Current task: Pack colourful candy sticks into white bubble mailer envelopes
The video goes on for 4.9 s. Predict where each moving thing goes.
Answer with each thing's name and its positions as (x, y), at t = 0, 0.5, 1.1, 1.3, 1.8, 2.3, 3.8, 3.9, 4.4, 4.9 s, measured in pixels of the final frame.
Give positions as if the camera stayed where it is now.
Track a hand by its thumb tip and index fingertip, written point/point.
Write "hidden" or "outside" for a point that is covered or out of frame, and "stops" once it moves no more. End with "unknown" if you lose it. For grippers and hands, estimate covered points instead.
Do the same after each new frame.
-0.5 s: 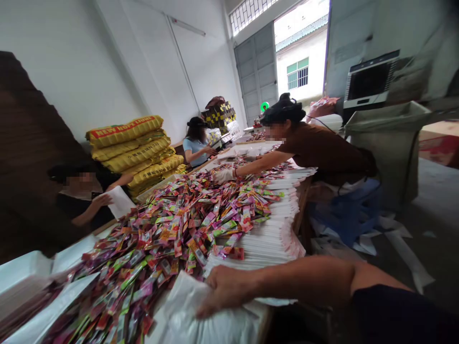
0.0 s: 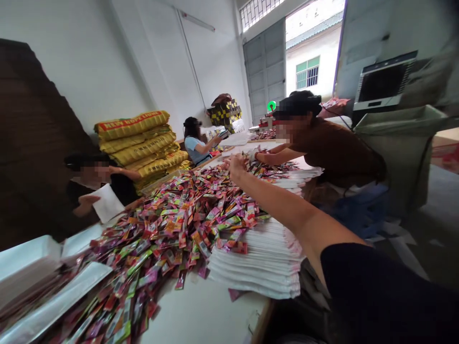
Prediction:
white bubble mailer: hidden hidden (240, 274) (244, 268) (226, 321) outside outside stops
bunch of colourful candy sticks: hidden hidden hidden hidden hidden hidden (161, 308) (156, 309) (167, 319) outside

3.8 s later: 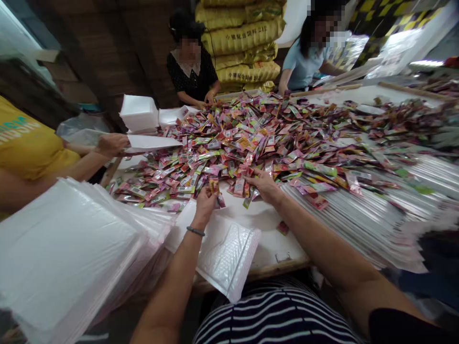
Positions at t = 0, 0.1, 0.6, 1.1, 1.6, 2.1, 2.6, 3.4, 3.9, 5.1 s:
white bubble mailer: (219, 248) (219, 248) (219, 248) (219, 248) (219, 248) (219, 248) (219, 248) (219, 248) (219, 248) (209, 224)
bunch of colourful candy sticks: (214, 188) (213, 186) (220, 198) (202, 203) (197, 204) (198, 204) (205, 205) (183, 204) (225, 211) (249, 242)
left hand: (222, 189)/(217, 192) (222, 188)/(218, 189) (228, 199)/(226, 196) (204, 194)/(203, 192) (199, 192)/(196, 199) (200, 193)/(196, 198) (210, 197)/(208, 197) (194, 192)/(190, 199) (221, 189)/(230, 198) (233, 226)/(233, 229)
right hand: (241, 178)/(241, 174) (233, 187)/(234, 182) (223, 193)/(229, 195) (239, 192)/(238, 196) (213, 172)/(207, 172) (231, 171)/(235, 174) (251, 167)/(254, 166) (229, 212)/(228, 206) (222, 210)/(220, 198) (260, 242)/(246, 231)

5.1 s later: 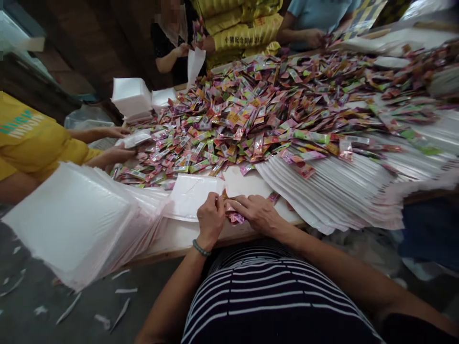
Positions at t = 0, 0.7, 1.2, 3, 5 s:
white bubble mailer: (195, 198) (200, 186) (223, 192) (204, 214) (213, 226)
bunch of colourful candy sticks: (234, 212) (231, 202) (228, 189) hidden hidden
left hand: (219, 199)/(220, 202) (236, 199)/(238, 198) (226, 179)/(219, 180) (197, 209)/(203, 208) unknown
right hand: (244, 211)/(232, 203) (243, 209)/(240, 205) (242, 193)/(230, 193) (210, 236)/(204, 241) (219, 166)/(221, 167)

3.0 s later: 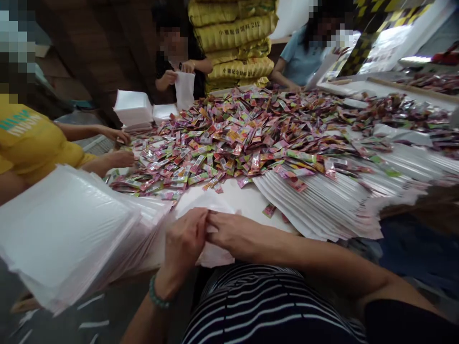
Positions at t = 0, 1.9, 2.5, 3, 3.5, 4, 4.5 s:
white bubble mailer: (206, 225) (211, 239) stops
bunch of colourful candy sticks: hidden hidden (209, 197) (207, 198) (190, 191) stops
right hand: (216, 246)/(209, 252) (219, 179)/(220, 180) (222, 196)/(216, 196) (220, 184)/(221, 182) (221, 188)/(215, 185) (222, 187)/(226, 191) (221, 189)/(217, 180)

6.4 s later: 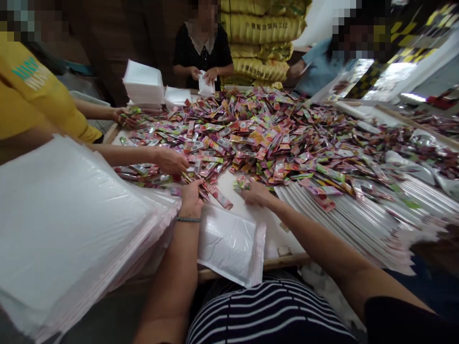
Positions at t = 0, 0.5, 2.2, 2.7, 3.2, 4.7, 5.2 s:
white bubble mailer: (225, 244) (225, 244) (217, 219) (268, 222) (264, 190) (271, 204) (278, 202)
bunch of colourful candy sticks: (199, 186) (204, 187) hidden hidden (262, 196) hidden hidden
left hand: (204, 180)/(197, 180) (214, 181)/(207, 182) (263, 239)/(266, 209) (267, 206)/(269, 199) (284, 218)/(243, 181) (275, 234)/(263, 206) (277, 217)/(268, 212)
right hand: (240, 195)/(243, 200) (231, 193)/(230, 191) (260, 232)/(250, 228) unknown

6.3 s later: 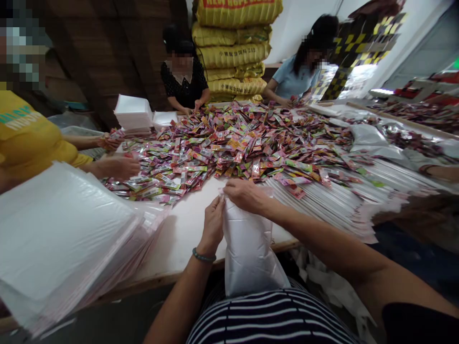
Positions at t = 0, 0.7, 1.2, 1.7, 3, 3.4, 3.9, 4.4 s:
white bubble mailer: (250, 248) (255, 240) (254, 245) (249, 244) (253, 245) (248, 246) stops
adhesive backing strip: (240, 196) (300, 189) hidden hidden hidden hidden hidden hidden
left hand: (229, 197)/(232, 192) (234, 195)/(236, 193) (241, 213)/(235, 204) (225, 215)/(226, 212) (222, 232)/(228, 231) (215, 245)/(227, 234) (231, 239)/(232, 249) (227, 241)/(229, 246)
right hand: (229, 192)/(226, 195) (325, 165)/(322, 171) (249, 210)/(246, 207) (259, 207)/(254, 207) (260, 226)/(259, 229) (252, 239)/(245, 222) (256, 244)/(251, 223) (255, 243)/(252, 224)

